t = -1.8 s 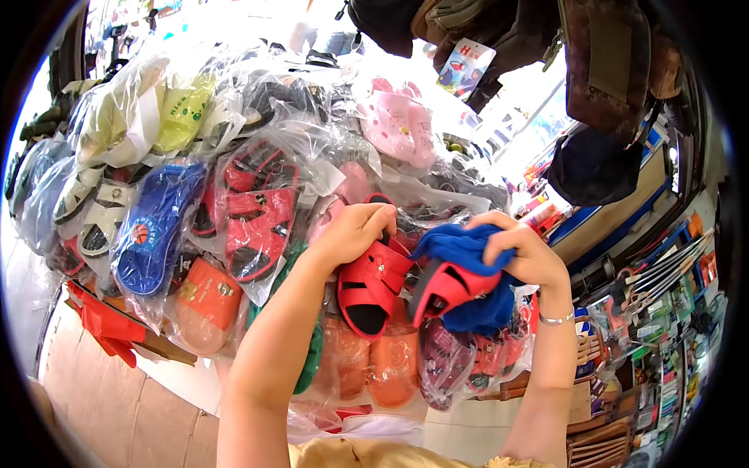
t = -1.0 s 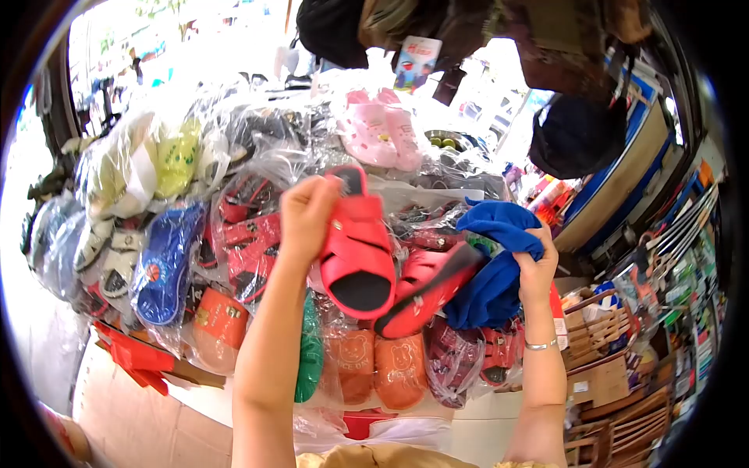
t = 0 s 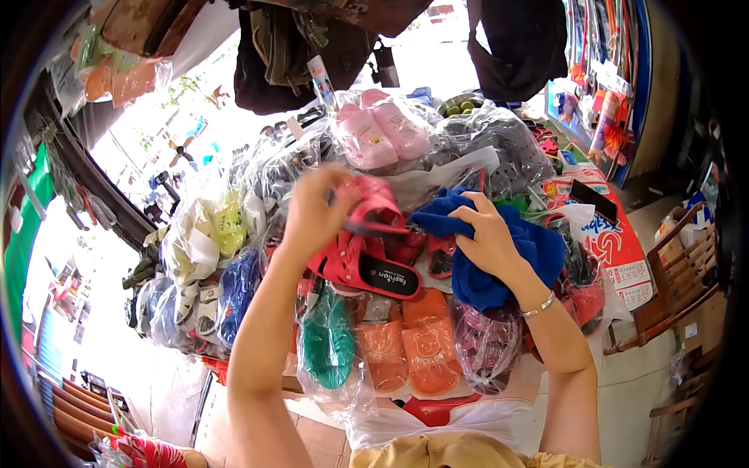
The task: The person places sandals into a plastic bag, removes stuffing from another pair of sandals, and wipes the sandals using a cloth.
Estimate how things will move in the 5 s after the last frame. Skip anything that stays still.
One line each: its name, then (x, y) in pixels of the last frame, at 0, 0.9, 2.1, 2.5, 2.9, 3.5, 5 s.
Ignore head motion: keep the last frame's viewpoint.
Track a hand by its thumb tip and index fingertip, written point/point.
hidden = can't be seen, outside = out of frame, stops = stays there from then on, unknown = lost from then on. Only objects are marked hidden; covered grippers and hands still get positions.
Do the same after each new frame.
red wedge sandal with black trim: (370, 208) (390, 226) (401, 237) (393, 247) (373, 301) (349, 315) (358, 205)
red wedge sandal with black trim: (363, 267) (424, 215) (353, 201) (353, 201) (362, 222) (417, 284) (416, 295)
left hand: (349, 191)/(343, 184) (361, 221)/(386, 201) (380, 238)/(377, 240) (370, 248)/(371, 248) (344, 322)/(335, 313) (310, 321)/(313, 314) (331, 200)/(333, 205)
right hand: (462, 234)/(452, 216) (427, 224)/(436, 201) (406, 189)/(411, 172) (415, 216)/(412, 187) (408, 323)/(414, 267) (387, 345)/(380, 311) (380, 246)/(380, 199)

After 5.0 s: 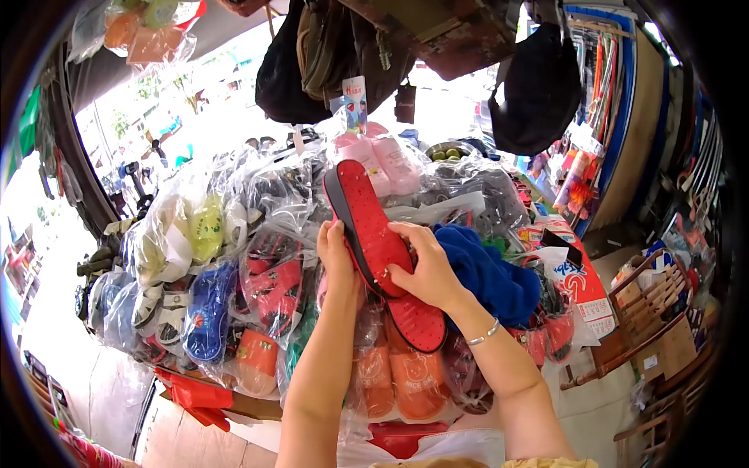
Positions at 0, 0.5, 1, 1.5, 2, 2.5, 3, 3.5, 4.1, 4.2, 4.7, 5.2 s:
red wedge sandal with black trim: (367, 228) (359, 232) (360, 234) (304, 251) (283, 260) (340, 236) (347, 220) (341, 227) (351, 226) (356, 225) stops
red wedge sandal with black trim: (415, 318) (415, 318) (415, 318) (385, 284) (395, 264) (408, 303) stops
left hand: (337, 219)/(339, 225) (334, 226)/(336, 232) (334, 228)/(334, 236) (271, 250)/(309, 228) (278, 255)/(284, 240) (287, 237)/(284, 219) (354, 280)/(345, 253) (339, 290)/(343, 259) (341, 285)/(339, 269) (337, 287)/(336, 280) (352, 274)/(325, 236) (350, 276)/(326, 238)
right hand: (387, 269)/(394, 224) (390, 269)/(388, 260) (394, 268)/(390, 263) (377, 303)/(360, 301) (334, 353)/(322, 348) (374, 275)/(380, 223) (383, 276)/(389, 233) (382, 280)/(385, 236) (386, 277)/(390, 235) stops

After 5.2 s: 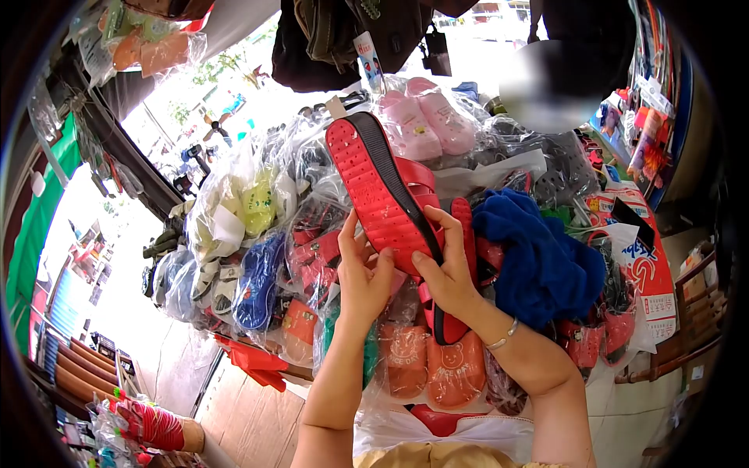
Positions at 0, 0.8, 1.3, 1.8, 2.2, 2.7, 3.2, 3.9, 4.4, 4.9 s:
red wedge sandal with black trim: (385, 194) (381, 192) (376, 198) (381, 194) (375, 203) (358, 218) (379, 202) (405, 192) (420, 189) (413, 192)
left hand: (380, 252)/(353, 211) (372, 220)/(331, 180) (382, 233)/(331, 182) (387, 250)/(341, 177) (380, 244)/(331, 187) (351, 282)/(308, 205) (359, 281)/(310, 211) (394, 268)/(387, 269) (403, 264)/(400, 262) (320, 233)/(324, 229)
right hand: (416, 256)/(427, 209) (416, 259)/(425, 214) (414, 263)/(419, 219) (415, 269)/(416, 232) (407, 275)/(410, 246) (394, 294)/(412, 269) (420, 280)/(442, 220) (442, 257)/(455, 204) (458, 230)/(453, 198) (453, 235)/(452, 198)

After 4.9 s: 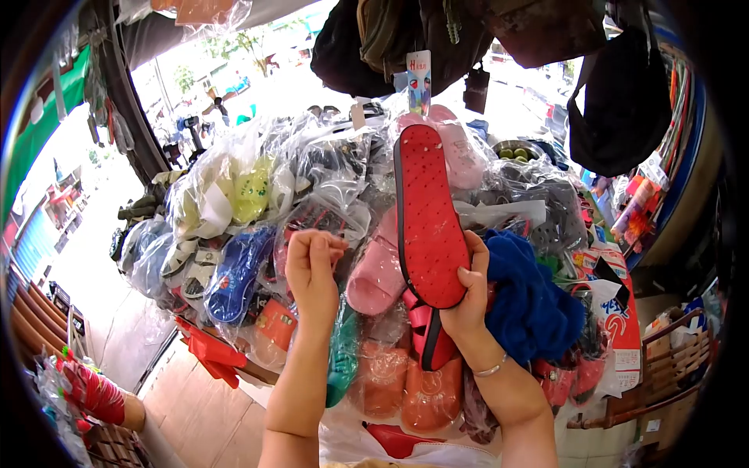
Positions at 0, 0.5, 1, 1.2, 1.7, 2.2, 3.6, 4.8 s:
red wedge sandal with black trim: (429, 218) (424, 210) (403, 219) (402, 219) (404, 218) (403, 218) (397, 220) (395, 222)
left hand: (331, 238)/(335, 235) (372, 171)/(368, 150) (345, 192)/(344, 173) (346, 196)/(345, 174) (355, 203)/(341, 175) (357, 202)/(343, 175) (350, 205)/(345, 164) (340, 199)/(339, 170)
right hand: (462, 267)/(464, 231) (455, 269)/(473, 225) (441, 281)/(460, 239) (440, 280)/(461, 238) (442, 282)/(466, 242) (442, 284)/(464, 244) (438, 287)/(460, 250) (433, 291)/(457, 246)

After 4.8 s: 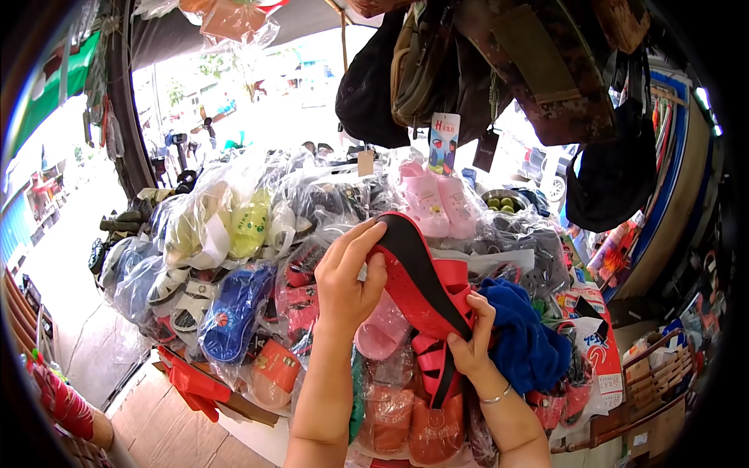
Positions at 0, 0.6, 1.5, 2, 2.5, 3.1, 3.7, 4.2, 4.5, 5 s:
red wedge sandal with black trim: (421, 276) (419, 279) (444, 271) (398, 291) (384, 293) (404, 299) (413, 275) stops
red wedge sandal with black trim: (438, 365) (438, 365) (438, 365) (441, 347) (442, 339) (439, 315) (447, 301) (445, 302) (443, 301) (466, 286)
left hand: (373, 253)/(376, 225) (387, 252)/(376, 228) (435, 289)/(393, 231) (373, 281)/(406, 263) (358, 284)/(385, 269) (425, 327)/(427, 280) (424, 342)/(429, 274) (420, 342)/(425, 276) (414, 340)/(429, 281) (409, 304)/(407, 267)
right hand: (446, 336)/(468, 296) (449, 336)/(468, 295) (451, 324)/(477, 291) (443, 324)/(465, 285) (441, 301)/(456, 273) (432, 246)/(454, 228) (456, 307)/(484, 253) (451, 311)/(481, 255) unknown

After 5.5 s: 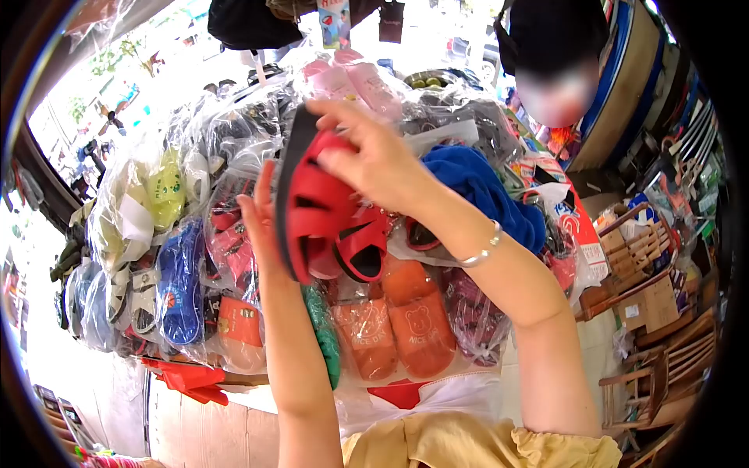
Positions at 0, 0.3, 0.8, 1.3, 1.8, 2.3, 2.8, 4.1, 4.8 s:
red wedge sandal with black trim: (363, 240) (363, 240) (416, 138) (432, 156) (407, 237) (426, 293) (461, 292) (415, 224) (403, 224)
red wedge sandal with black trim: (314, 193) (301, 213) (393, 71) (414, 114) (375, 183) (383, 222) (407, 231) (356, 231) (356, 231)
blue cloth: (486, 197) (486, 197) (486, 197) (486, 197) (486, 197) (486, 197) (486, 197) (486, 197) (473, 228)
left hand: (237, 196)/(277, 163) (252, 195)/(266, 171) (252, 190)/(275, 168) (247, 190)/(278, 165) (251, 182)/(264, 168) (186, 243)/(198, 225) (243, 387)/(239, 368) (256, 283)/(258, 272) (409, 216)/(391, 207)
right hand: (324, 155)/(314, 111) (320, 214)/(330, 164) (431, 62)/(409, 81) (445, 97)/(429, 107) (392, 156)/(390, 130) (407, 225)/(409, 184) (434, 241)/(462, 203) (391, 200)/(387, 163) (411, 214)/(413, 183)

